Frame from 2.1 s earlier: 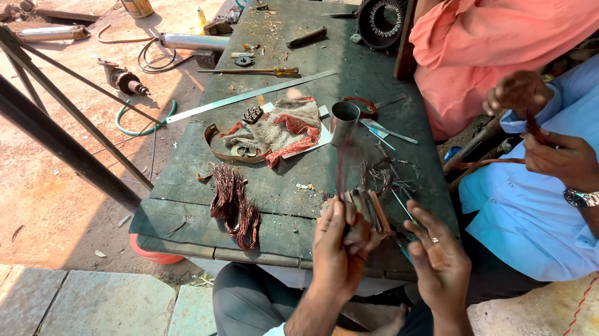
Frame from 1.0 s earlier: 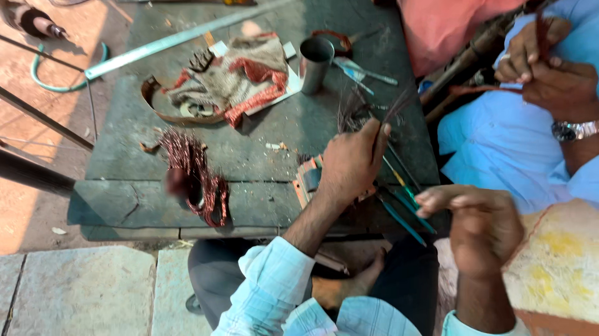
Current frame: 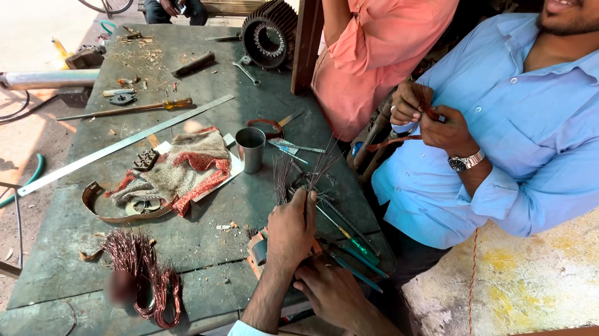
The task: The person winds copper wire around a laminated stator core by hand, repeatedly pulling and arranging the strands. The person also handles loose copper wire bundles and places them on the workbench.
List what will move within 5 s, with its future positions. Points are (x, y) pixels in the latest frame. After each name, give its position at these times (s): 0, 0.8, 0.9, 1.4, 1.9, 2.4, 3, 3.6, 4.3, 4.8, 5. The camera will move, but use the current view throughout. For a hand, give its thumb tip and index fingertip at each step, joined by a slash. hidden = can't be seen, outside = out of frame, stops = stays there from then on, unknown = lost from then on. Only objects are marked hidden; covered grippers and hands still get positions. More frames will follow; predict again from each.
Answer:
dark copper wire bundle: (301, 191) (301, 193) (301, 193) (297, 193) (285, 209) (319, 228) (293, 222) (299, 250) (240, 249) (299, 195) (304, 195)
left hand: (313, 194)/(305, 208) (311, 195)/(301, 211) (311, 195)/(301, 211) (309, 195)/(299, 210) (294, 212)/(308, 230) (319, 231)/(344, 236) (282, 231)/(295, 242) (281, 259)/(289, 278) (231, 248)/(248, 269) (311, 197)/(303, 207) (319, 202)/(310, 211)
right hand: (296, 285)/(297, 273) (332, 312)/(346, 315) (338, 315)/(351, 318) (349, 309)/(352, 316) (477, 296)/(467, 277) (345, 252)/(348, 242) (338, 268)/(342, 258) (360, 261)/(360, 254) (386, 224)/(388, 222) (295, 301)/(295, 283) (295, 292)/(294, 283)

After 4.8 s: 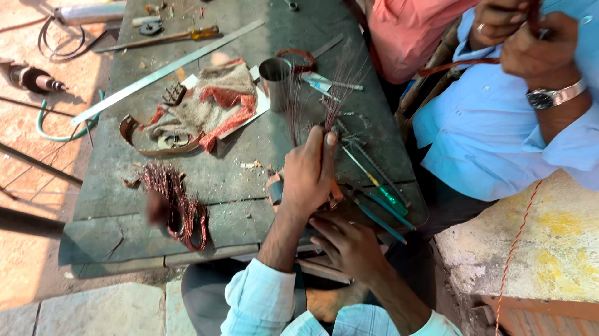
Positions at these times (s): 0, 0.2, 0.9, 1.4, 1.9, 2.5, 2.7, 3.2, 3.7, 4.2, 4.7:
dark copper wire bundle: (318, 133) (327, 134) (329, 141) (332, 137) (329, 138) (367, 170) (355, 168) (351, 168) (367, 189) (380, 214) (317, 132)
left hand: (331, 135)/(323, 146) (341, 141)/(331, 151) (341, 143)/(331, 154) (341, 143)/(333, 150) (338, 143)/(330, 153) (363, 171)/(380, 185) (356, 169)/(374, 174) (351, 163)/(367, 172) (360, 191)/(373, 197) (358, 211)/(371, 227) (328, 133)/(317, 142)
right hand: (317, 238)/(316, 222) (318, 231)/(317, 222) (315, 229)/(315, 218) (318, 232)/(314, 222) (379, 259)/(389, 266) (401, 201)/(401, 196) (385, 189)/(384, 177) (380, 205)/(377, 182) (392, 198)/(372, 176) (444, 172)/(429, 184) (310, 253)/(311, 228)

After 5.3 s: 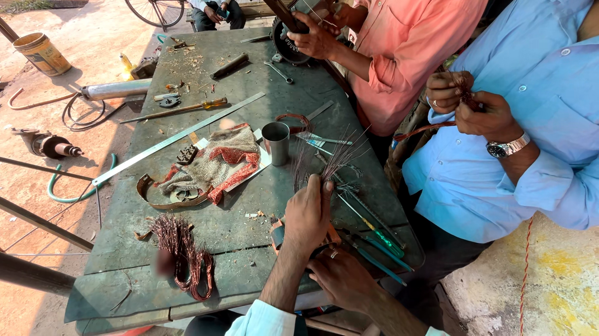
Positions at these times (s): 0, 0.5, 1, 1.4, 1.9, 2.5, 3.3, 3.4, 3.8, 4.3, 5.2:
dark copper wire bundle: (320, 181) (325, 179) (327, 182) (322, 181) (380, 238) (369, 236) (351, 242) (349, 242) (364, 254) (362, 243) (351, 239)
left hand: (329, 185)/(319, 192) (333, 185)/(321, 190) (336, 187)/(323, 190) (326, 183)/(315, 187) (366, 238)/(378, 249) (367, 243)/(382, 244) (341, 236)/(352, 244) (340, 236)/(350, 245) (357, 249)/(363, 259) (348, 244)/(352, 262) (335, 249)/(337, 269)
right hand: (312, 278)/(311, 265) (313, 279)/(318, 276) (327, 296)/(334, 294) (425, 293)/(417, 299) (409, 273)/(407, 266) (374, 268)/(375, 251) (384, 277)/(383, 271) (386, 280)/(384, 273) (347, 232)/(349, 165) (404, 263)/(433, 220) (437, 272)/(437, 249)

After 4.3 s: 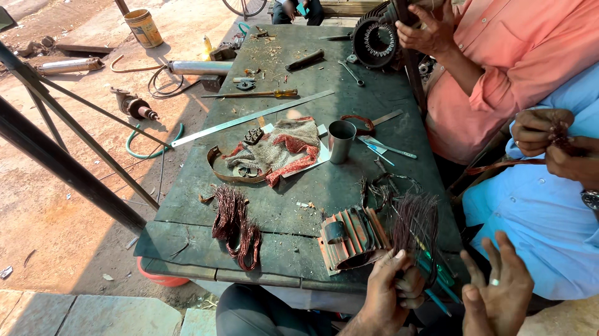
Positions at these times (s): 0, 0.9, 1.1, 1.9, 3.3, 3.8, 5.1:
dark copper wire bundle: (416, 252) (407, 246) (396, 240) (419, 280) (384, 303) (400, 293) (118, 296)
left hand: (401, 249)/(401, 268) (389, 251)/(386, 271) (375, 247)/(375, 265) (402, 273)/(411, 280) (366, 283)/(358, 289) (393, 305)/(392, 291) (160, 287)/(127, 293)
right hand: (466, 282)/(506, 246) (492, 302)/(495, 279) (471, 297)/(460, 263) (449, 269)/(442, 277) (431, 282)/(422, 307) (447, 258)/(436, 285) (465, 232)/(464, 231)

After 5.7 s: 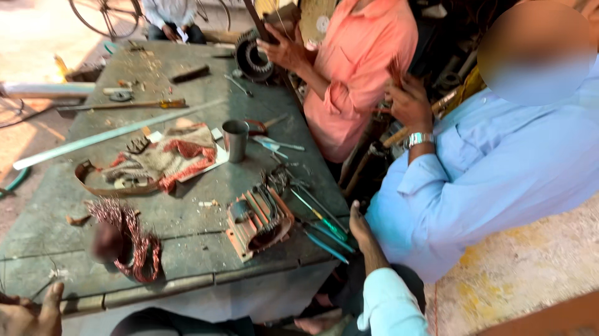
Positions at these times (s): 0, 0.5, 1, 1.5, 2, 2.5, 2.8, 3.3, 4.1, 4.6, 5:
dark copper wire bundle: (11, 301) (3, 308) outside outside outside outside outside (195, 194) (309, 228) (316, 224) (329, 226)
left hand: (60, 280)/(34, 295) (64, 294)/(31, 319) (59, 285)/(15, 299) (53, 285)/(5, 299) (45, 289)/outside (5, 263)/outside (30, 181)/outside (202, 215)/(184, 212) (303, 238)/(286, 243) (314, 243)/(322, 245) (323, 241)/(334, 243)
right hand: (353, 197)/(358, 205) (342, 195)/(352, 212) (350, 206)/(356, 218) (349, 208)/(352, 221) (355, 202)/(354, 216) (356, 205)/(356, 217) (356, 163)/(352, 164) (337, 182)/(331, 179) (333, 202)/(316, 186) (319, 208)/(304, 199) (320, 206)/(313, 207)

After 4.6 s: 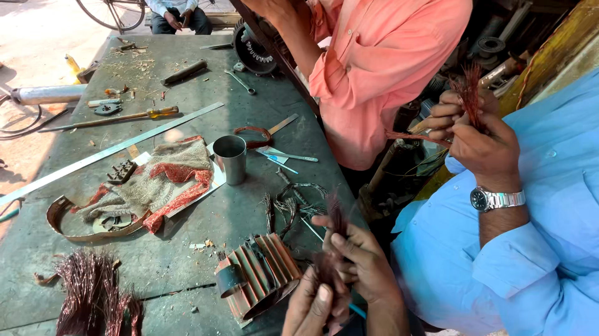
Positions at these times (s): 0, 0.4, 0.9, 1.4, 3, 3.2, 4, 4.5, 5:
dark copper wire bundle: (332, 257) (349, 257) (363, 257) (368, 249) (241, 298) (231, 301) (277, 294) (324, 270) (278, 287)
left hand: (329, 287)/(341, 285) (341, 284)/(357, 280) (361, 296)/(370, 275) (359, 295)/(362, 282) (194, 302)/(227, 318) (175, 296)/(204, 311) (241, 282)/(251, 292) (316, 277)/(307, 257) (281, 281)/(259, 278)
right hand: (334, 237)/(316, 221) (336, 230)/(329, 228) (357, 231)/(339, 216) (360, 229)/(345, 215) (469, 25)/(404, 15) (350, 214)/(317, 174) (326, 259)/(296, 252) (319, 279)/(314, 290) (308, 314)/(298, 282)

